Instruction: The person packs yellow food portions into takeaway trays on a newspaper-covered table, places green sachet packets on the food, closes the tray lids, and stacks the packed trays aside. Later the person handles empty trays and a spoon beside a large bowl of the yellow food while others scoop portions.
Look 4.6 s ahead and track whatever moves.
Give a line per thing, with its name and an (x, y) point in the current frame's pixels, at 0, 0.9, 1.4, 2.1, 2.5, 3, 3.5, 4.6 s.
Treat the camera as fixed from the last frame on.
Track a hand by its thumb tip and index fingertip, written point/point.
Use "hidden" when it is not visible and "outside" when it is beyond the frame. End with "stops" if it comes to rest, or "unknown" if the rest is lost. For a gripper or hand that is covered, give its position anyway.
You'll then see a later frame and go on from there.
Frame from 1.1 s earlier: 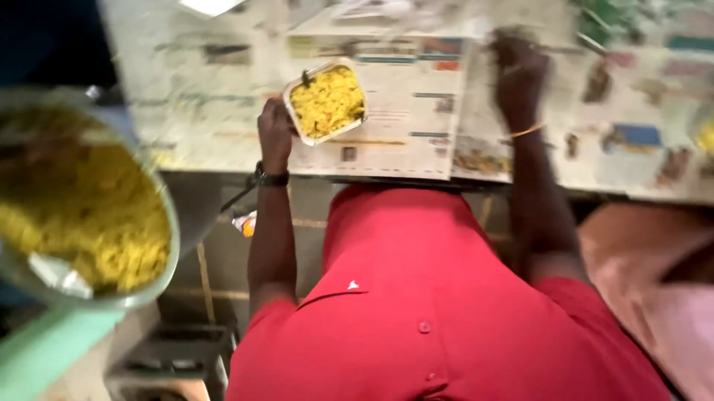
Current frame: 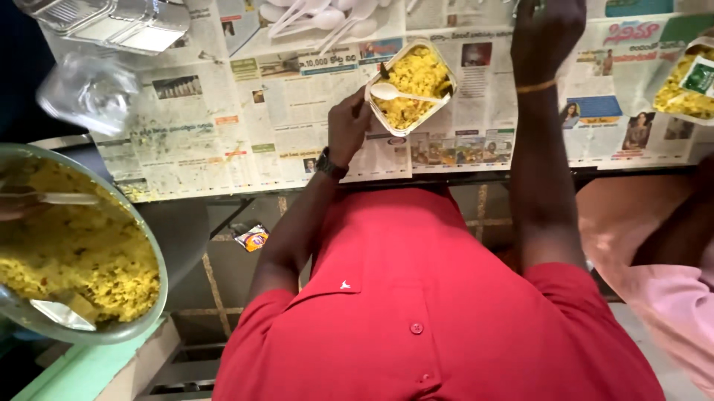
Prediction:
foil tray of yellow rice: (411, 87) (509, 62) (575, 46) (575, 46) (579, 97) (619, 118) outside outside
foil tray of yellow rice: (688, 84) (688, 84) (603, 41) (628, 107) hidden hidden hidden hidden
white plastic spoon: (399, 94) (495, 65) (576, 39) (576, 39) hidden hidden hidden hidden
green sachet packet: hidden (528, 48) (612, 27) (612, 27) (594, 94) (624, 115) hidden hidden
left hand: (367, 103)/(368, 80) (448, 66)/(453, 46) (400, 112)/(396, 96) (334, 140)/(334, 134) (348, 149)/(344, 140) (351, 156)/(346, 143) (360, 122)/(362, 118) (369, 153)/(367, 150)

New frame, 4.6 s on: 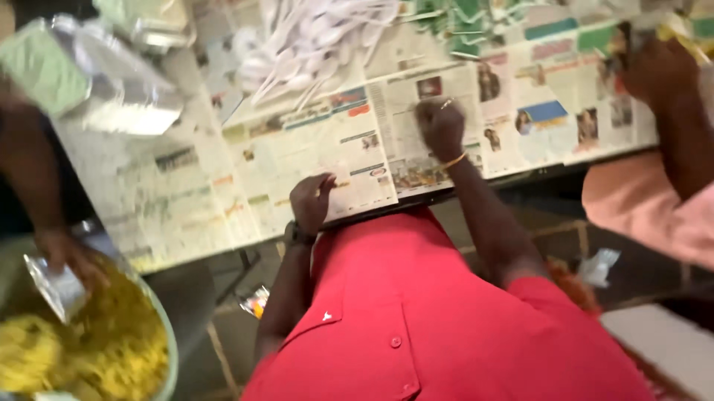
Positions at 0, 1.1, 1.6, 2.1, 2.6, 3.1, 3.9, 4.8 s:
foil tray of yellow rice: (58, 287) (58, 287) (58, 287) (58, 287) (58, 287) (58, 287) (210, 300) (546, 93)
white plastic spoon: hidden hidden (394, 47) (365, 74) stops
white plastic spoon: hidden (287, 126) (287, 126) (287, 126) (286, 117) (208, 265) (162, 350) (546, 96)
green sachet packet: hidden hidden hidden hidden (407, 45) (387, 105) (237, 266) (601, 43)
left hand: (332, 178)/(329, 176) (347, 158)/(347, 155) (368, 155)/(363, 148) (308, 116)/(300, 113) (307, 120)/(303, 117) (280, 212)/(276, 207) (226, 287)/(220, 278) (487, 113)/(483, 86)
right hand: (416, 108)/(419, 105) (388, 79)/(378, 84) (411, 34)/(401, 33) (379, 64)/(374, 59) (396, 54)/(382, 19) (375, 92)/(373, 95) (222, 242)/(214, 250) (461, 192)/(461, 187)

